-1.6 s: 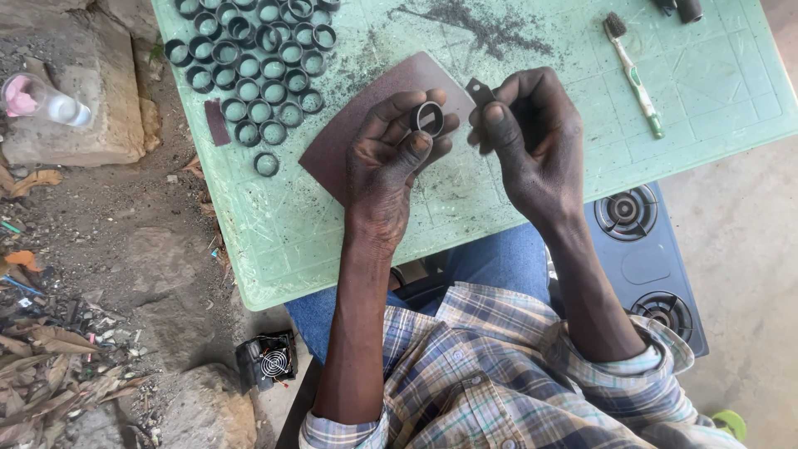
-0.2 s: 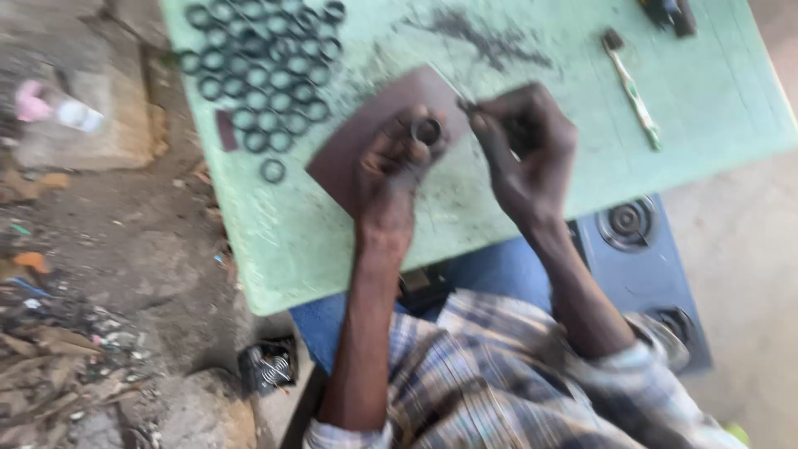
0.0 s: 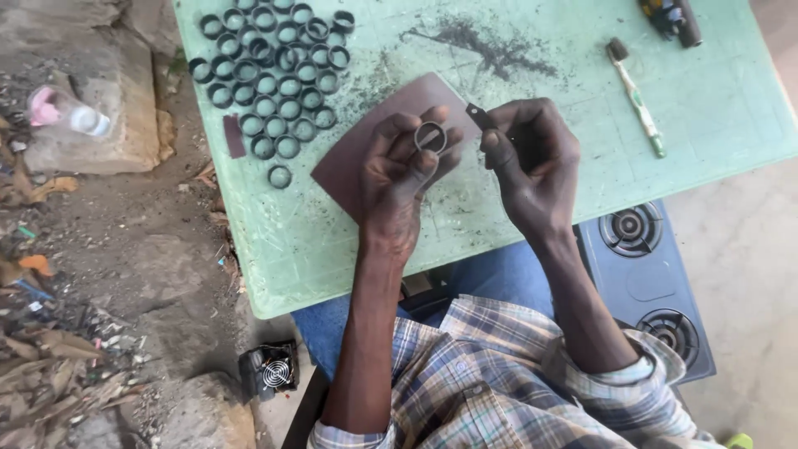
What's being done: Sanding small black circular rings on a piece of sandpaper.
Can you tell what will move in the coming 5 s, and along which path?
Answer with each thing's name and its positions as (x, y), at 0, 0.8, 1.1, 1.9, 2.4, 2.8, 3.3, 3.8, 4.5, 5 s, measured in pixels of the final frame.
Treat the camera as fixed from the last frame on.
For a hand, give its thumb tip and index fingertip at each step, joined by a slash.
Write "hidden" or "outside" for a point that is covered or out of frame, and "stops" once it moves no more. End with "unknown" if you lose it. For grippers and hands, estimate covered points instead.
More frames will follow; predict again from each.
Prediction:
small black ring: (430, 137) (439, 140) (447, 143) (447, 147) (439, 144) (441, 145) (447, 145) (451, 144) (445, 146) (448, 153)
thin flat metal blade: (486, 122) (483, 142) (469, 160) (471, 153) (518, 116) (508, 123) (500, 128) (480, 140) (475, 144) (460, 157)
left hand: (436, 157)/(421, 124) (444, 161)/(429, 129) (450, 161)/(433, 133) (452, 163)/(432, 138) (440, 160)/(429, 126) (457, 163)/(451, 133) (461, 167)/(439, 124) (454, 164)/(447, 123) (449, 165)/(440, 131) (464, 172)/(451, 134)
right hand: (482, 136)/(496, 130) (477, 150)/(487, 143) (474, 171)/(478, 169) (473, 150)/(483, 150) (518, 128)/(534, 127) (510, 134)/(520, 130) (495, 145)/(474, 148) (489, 150)/(490, 142) (484, 156)/(480, 147) (467, 170)/(471, 170)

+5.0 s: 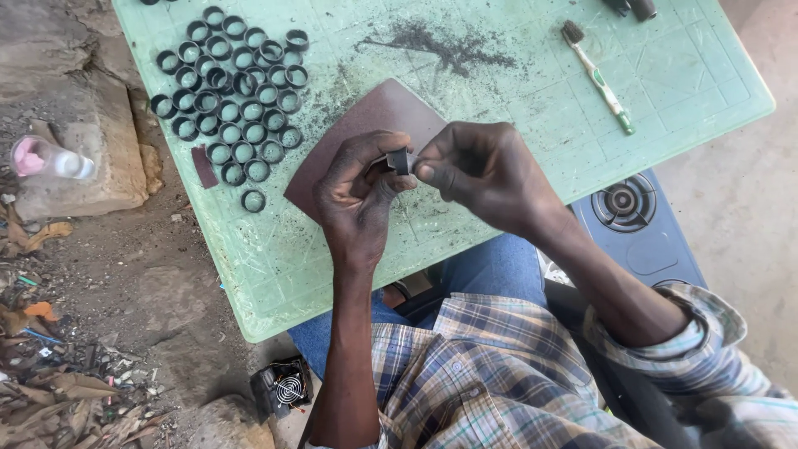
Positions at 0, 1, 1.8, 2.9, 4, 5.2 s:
small black ring: (399, 161) (390, 154) (389, 150) (385, 151) (390, 160) (390, 164)
thin flat metal blade: (415, 162) (419, 158) (426, 118) (445, 126) (462, 136) (462, 140)
left hand: (418, 178)/(400, 142) (402, 172)/(379, 137) (392, 163)/(382, 131) (383, 164)/(383, 133) (386, 170)/(385, 143) (388, 171)/(387, 146)
right hand: (424, 175)/(429, 173) (433, 157)/(439, 156) (430, 144)/(441, 149) (445, 141)/(455, 138) (465, 149)/(468, 144) (462, 154)/(468, 149)

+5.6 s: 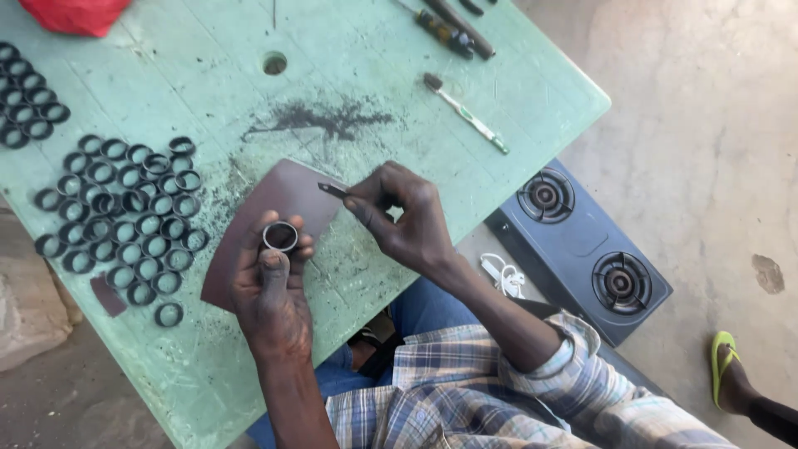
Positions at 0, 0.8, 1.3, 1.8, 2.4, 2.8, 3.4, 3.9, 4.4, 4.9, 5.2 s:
small black ring: (281, 236) (277, 233) (276, 233) (278, 232) (276, 236) (276, 234) (277, 236) (289, 232) (273, 247) (287, 249) (265, 258)
thin flat metal blade: (343, 195) (339, 192) (340, 193) (340, 192) (341, 194) (338, 193) (339, 195) (306, 229) (291, 248) (324, 213) (343, 192)
left hand: (273, 246)/(270, 215) (273, 243)/(270, 216) (274, 245)/(269, 217) (280, 247)/(269, 217) (271, 246)/(263, 219) (275, 249)/(264, 222) (284, 249)/(267, 221) (297, 250)/(277, 220) (292, 255)/(267, 229) (299, 257)/(283, 231) (264, 266)/(258, 238)
right hand: (346, 202)/(353, 198) (344, 205)/(351, 200) (344, 204)/(351, 199) (345, 205)/(351, 199) (344, 204)/(351, 199) (343, 205)/(350, 200) (341, 207)/(349, 198) (317, 234)/(310, 227) (301, 259)/(289, 248) (307, 256)/(316, 259) (349, 199)/(339, 199)

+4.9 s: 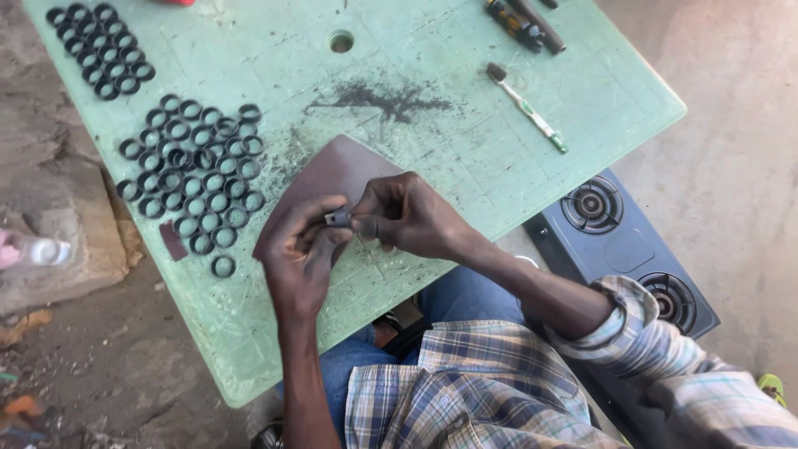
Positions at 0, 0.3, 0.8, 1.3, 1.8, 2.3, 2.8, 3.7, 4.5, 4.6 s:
small black ring: (338, 220) (318, 224) (316, 218) (330, 222) (340, 220) (343, 210) (395, 158) (334, 150) (325, 160) (341, 160)
thin flat metal blade: (374, 191) (394, 174) (418, 162) (440, 151) (460, 142) stops
large maroon sandpaper sheet: (328, 211) (328, 211) (328, 211) (328, 211) (328, 211) (328, 211) (317, 212) (300, 208) (303, 214) (310, 213)
left hand: (347, 228)/(336, 202) (317, 231)/(312, 205) (289, 229)/(329, 208) (304, 225)/(344, 214) (319, 218)/(355, 226) (331, 212)/(350, 192) (383, 207)/(311, 153) (361, 214)/(302, 166) stops
right hand: (355, 228)/(363, 232) (403, 178)/(394, 177) (411, 161)/(411, 151) (357, 168)/(356, 173) (340, 215)/(332, 202) (378, 177)/(382, 160) (396, 170)/(398, 141) (347, 153)/(341, 155) (351, 154)/(308, 137) (348, 159)/(326, 135)

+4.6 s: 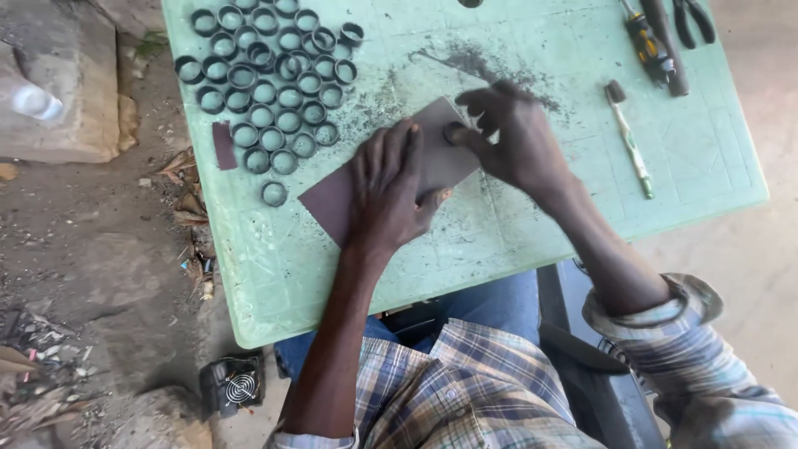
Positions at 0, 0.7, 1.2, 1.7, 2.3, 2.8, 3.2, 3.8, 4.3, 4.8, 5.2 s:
small black ring: (455, 133) (454, 141) (454, 146) (462, 141) (471, 135) (469, 157) (468, 146) (476, 114) (482, 85) (521, 123) (511, 129)
large maroon sandpaper sheet: (393, 175) (390, 175) (394, 174) (395, 175) (398, 176) (398, 178) (401, 178) (402, 174) stops
left hand: (441, 193)/(407, 126) (449, 197)/(414, 129) (450, 192)/(417, 126) (453, 195)/(422, 130) (451, 193)/(419, 127) (453, 194)/(421, 131) (456, 195)/(424, 132) stops
right hand: (461, 135)/(452, 103) (455, 134)/(438, 117) (469, 152)/(449, 137) (451, 105)/(435, 89) (483, 141)/(489, 129) (471, 161)/(465, 150) (473, 150)/(465, 141) (460, 117)/(465, 107) (485, 85)/(474, 58) (543, 131)/(521, 104) (525, 148)/(513, 102)

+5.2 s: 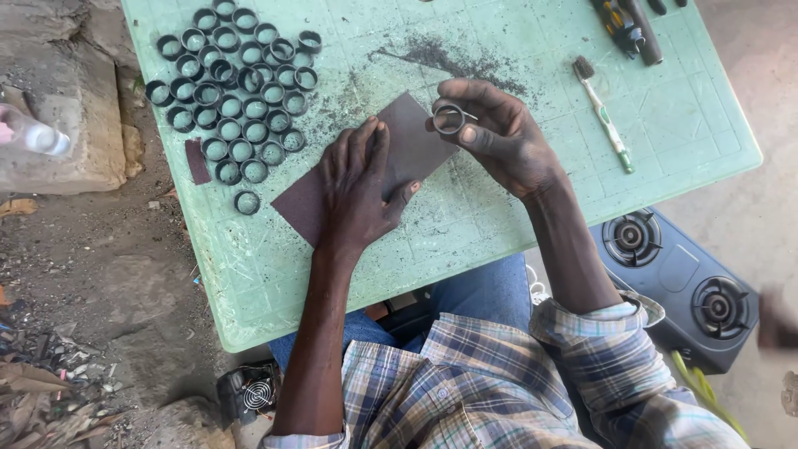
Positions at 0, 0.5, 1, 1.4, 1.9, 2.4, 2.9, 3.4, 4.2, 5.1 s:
small black ring: (448, 118) (441, 127) (446, 135) (462, 131) (456, 156) (442, 172) (418, 143) (428, 142) (436, 140) (430, 135)
large maroon sandpaper sheet: (365, 173) (360, 184) (358, 190) (375, 189) (372, 185) (354, 189) (351, 188) (355, 192) (359, 191) (363, 202)
left hand: (417, 187)/(380, 126) (393, 198)/(369, 149) (386, 204)/(364, 156) (414, 201)/(392, 142) (416, 204)/(394, 138) (407, 167)/(386, 138) (406, 170)/(382, 139) (405, 166)/(384, 136) (404, 170)/(379, 137) (413, 178)/(399, 137)
right hand: (463, 136)/(449, 92) (442, 147)/(434, 113) (435, 152)/(448, 139) (450, 142)/(461, 134) (487, 126)/(488, 100) (438, 183)/(436, 165) (418, 149)/(424, 125) (437, 152)/(438, 137) (433, 138)/(450, 121) (431, 123)/(450, 129)

